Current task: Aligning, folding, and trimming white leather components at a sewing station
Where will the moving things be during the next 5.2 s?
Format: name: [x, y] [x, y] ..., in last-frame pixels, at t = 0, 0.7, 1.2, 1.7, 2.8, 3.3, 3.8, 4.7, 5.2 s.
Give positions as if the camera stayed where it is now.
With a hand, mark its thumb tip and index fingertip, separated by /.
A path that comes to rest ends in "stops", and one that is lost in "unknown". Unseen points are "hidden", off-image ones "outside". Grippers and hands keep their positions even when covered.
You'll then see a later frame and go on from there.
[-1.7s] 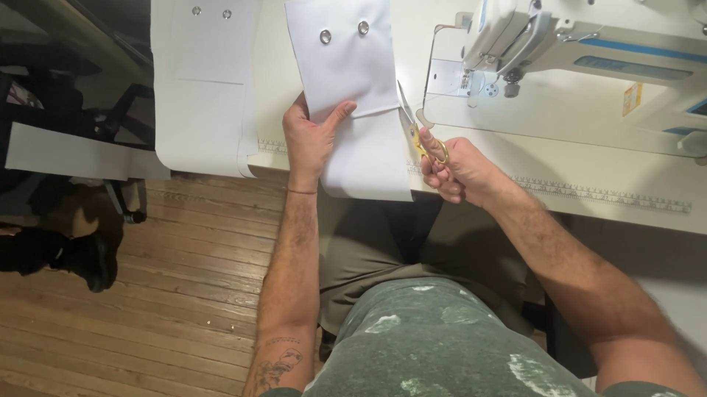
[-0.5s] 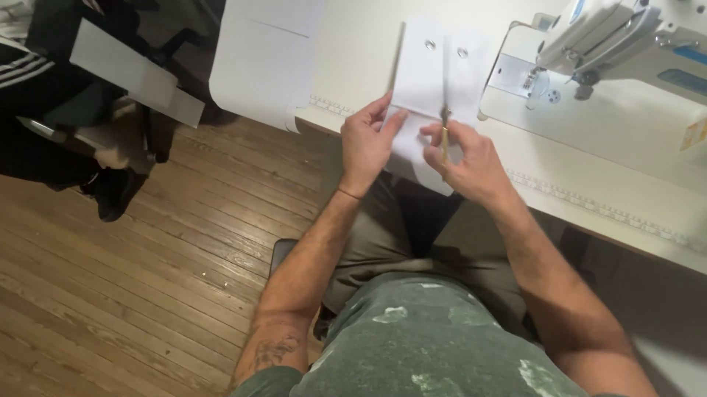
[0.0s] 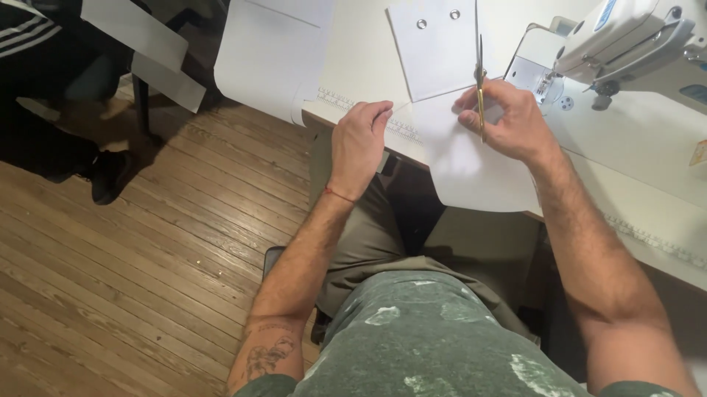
gold-handled scissors: [479, 79] [429, 126] [471, 123] [614, 179] [620, 178] stops
sewn white leather panel with eyelets: [458, 97] [464, 91] [464, 91] [456, 102] [283, 20] hidden hidden hidden hidden
left hand: [389, 110]/[392, 102] [405, 109]/[407, 107] [336, 157]/[339, 160] [442, 163]/[417, 193] [262, 59]/[224, 29] [211, 383]/[165, 386] outside outside outside
right hand: [453, 111]/[468, 113] [432, 127]/[443, 179] [462, 145]/[479, 181] [589, 210]/[616, 224] [487, 197]/[527, 157] unknown

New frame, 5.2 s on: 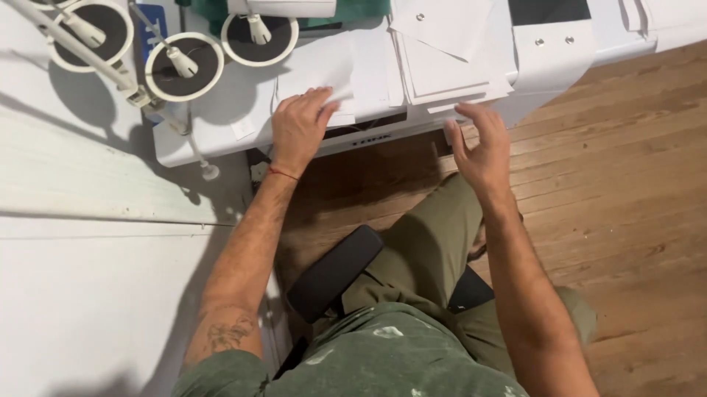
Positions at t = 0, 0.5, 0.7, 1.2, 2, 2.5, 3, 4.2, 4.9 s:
small white leather square with two eyelets: [318, 75] [471, 138] [510, 167] [542, 195] [681, 263] outside outside outside outside
long plain white leather strip: hidden hidden hidden hidden [646, 351] outside outside hidden outside
left hand: [340, 107]/[332, 91] [487, 205]/[483, 188] [464, 107]/[466, 98] unknown
right hand: [447, 122]/[454, 105] [485, 145]/[492, 135] [516, 174]/[520, 170] [564, 199]/[556, 193] outside outside outside outside outside

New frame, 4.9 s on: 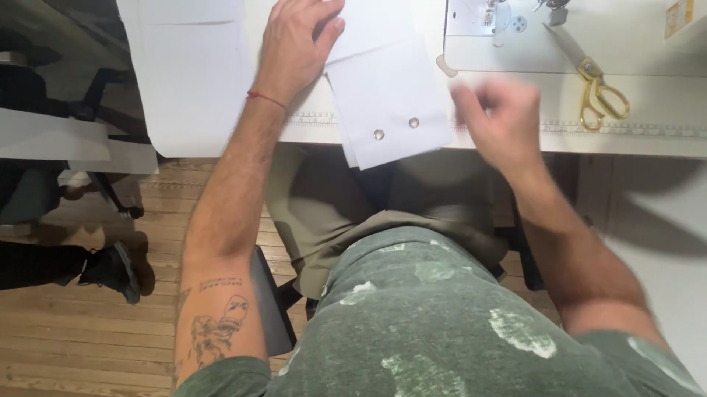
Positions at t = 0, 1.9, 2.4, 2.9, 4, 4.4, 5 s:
small white leather square with two eyelets: [389, 105] [389, 105] [389, 105] [405, 98] [399, 92] [399, 92] [399, 116]
long plain white leather strip: [370, 28] [391, 8] [391, 8] [391, 8] [391, 8] [391, 8] [360, 56]
left hand: [342, 22]/[342, 2] [370, 54]/[344, 49] [376, 48]/outside [436, 120]/[441, 48] [417, 32]/outside [385, 20]/outside [329, 61]/[327, 32]
right hand: [447, 91]/[453, 117] [435, 155]/[458, 123] [438, 153]/[450, 127] [435, 149]/[452, 115] [438, 138]/[458, 108] [427, 153]/[433, 109] [447, 130]/[447, 125]

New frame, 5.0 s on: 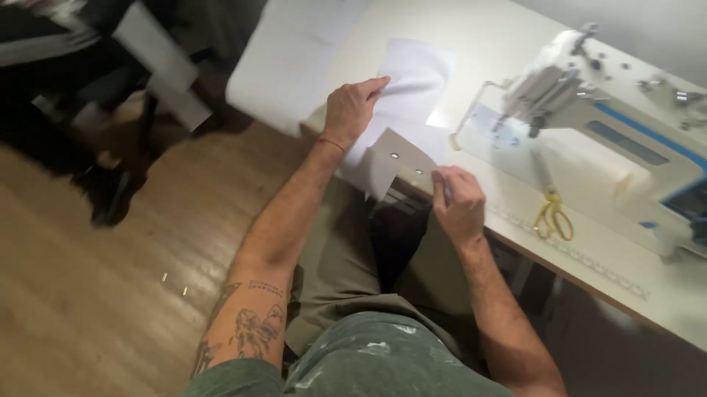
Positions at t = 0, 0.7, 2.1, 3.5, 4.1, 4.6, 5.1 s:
small white leather square with two eyelets: [407, 160] [290, 200] outside [388, 359] [463, 365] [488, 344] [527, 344]
long plain white leather strip: [400, 110] outside outside outside outside [472, 389] [497, 396]
left hand: [378, 95]/[386, 76] outside outside outside outside/[423, 381] [486, 391]/[476, 387] [498, 380]/[498, 375]
right hand: [435, 175]/[437, 173] [281, 216]/[300, 211] outside outside/[419, 378] [515, 385]/[508, 383] [572, 373]/[551, 370] outside/[613, 393]

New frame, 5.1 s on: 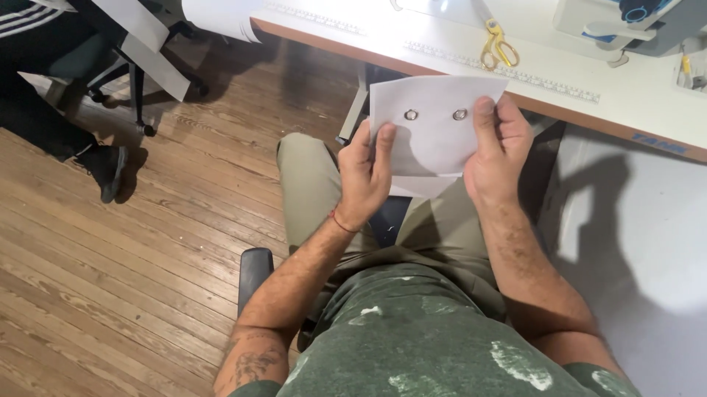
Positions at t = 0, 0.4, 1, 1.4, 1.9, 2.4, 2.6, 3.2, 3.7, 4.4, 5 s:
small white leather square with two eyelets: [433, 128] [434, 126] [432, 113] [411, 77] [383, 28] [393, 58] [391, 67] [390, 69] [391, 74] stops
long plain white leather strip: [420, 184] [423, 187] [383, 165] [348, 100] outside outside [368, 17] [368, 18] [358, 5] outside outside
left hand: [390, 130]/[394, 134] [391, 130]/[397, 128] [383, 107]/[382, 107] [361, 61]/[353, 67] outside outside outside outside outside [432, 3]/outside [422, 18]/outside
right hand: [487, 92]/[470, 100] [491, 93]/[476, 98] [482, 86]/[480, 74] [443, 63]/[444, 60] [409, 40]/[410, 49] [410, 75]/[411, 84] [411, 84]/[412, 91] [408, 87]/[411, 94] stops

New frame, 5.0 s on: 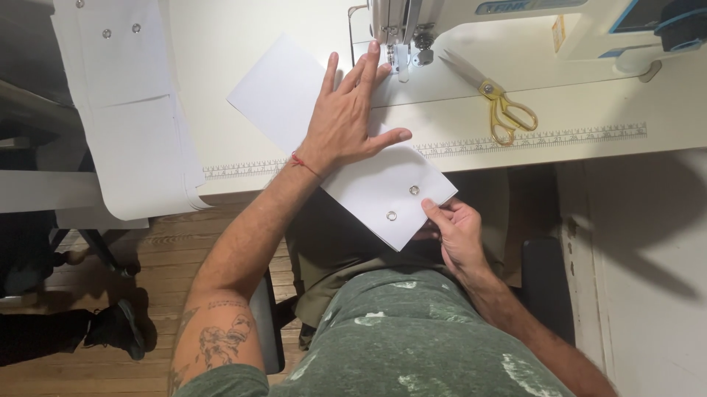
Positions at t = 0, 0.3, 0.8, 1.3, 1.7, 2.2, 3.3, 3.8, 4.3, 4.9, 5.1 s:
small white leather square with two eyelets: [391, 187] [391, 186] [391, 187] [393, 186] [389, 184] [389, 176] [366, 134] stops
long plain white leather strip: [304, 116] [305, 114] [303, 112] [297, 107] [300, 106] [331, 121] [341, 71] [349, 73] [347, 68] stops
left hand: [415, 135]/[373, 44] [408, 126]/[368, 43] [417, 131]/[366, 39] [403, 101]/[361, 28] [405, 112]/[379, 36] [396, 95]/[378, 11] [364, 84]/[361, 44] [365, 82]/[360, 45] [357, 80]/[358, 45] [359, 85]/[355, 41] [362, 82]/[359, 37]
right hand: [425, 203]/[423, 196] [425, 203]/[423, 196] [425, 203]/[424, 198] [428, 202]/[428, 197] [423, 201]/[422, 195] [424, 196]/[424, 191] [408, 182]/[423, 154] [407, 177]/[423, 149] [409, 177]/[423, 150] [401, 178]/[419, 149] [402, 175]/[419, 148]

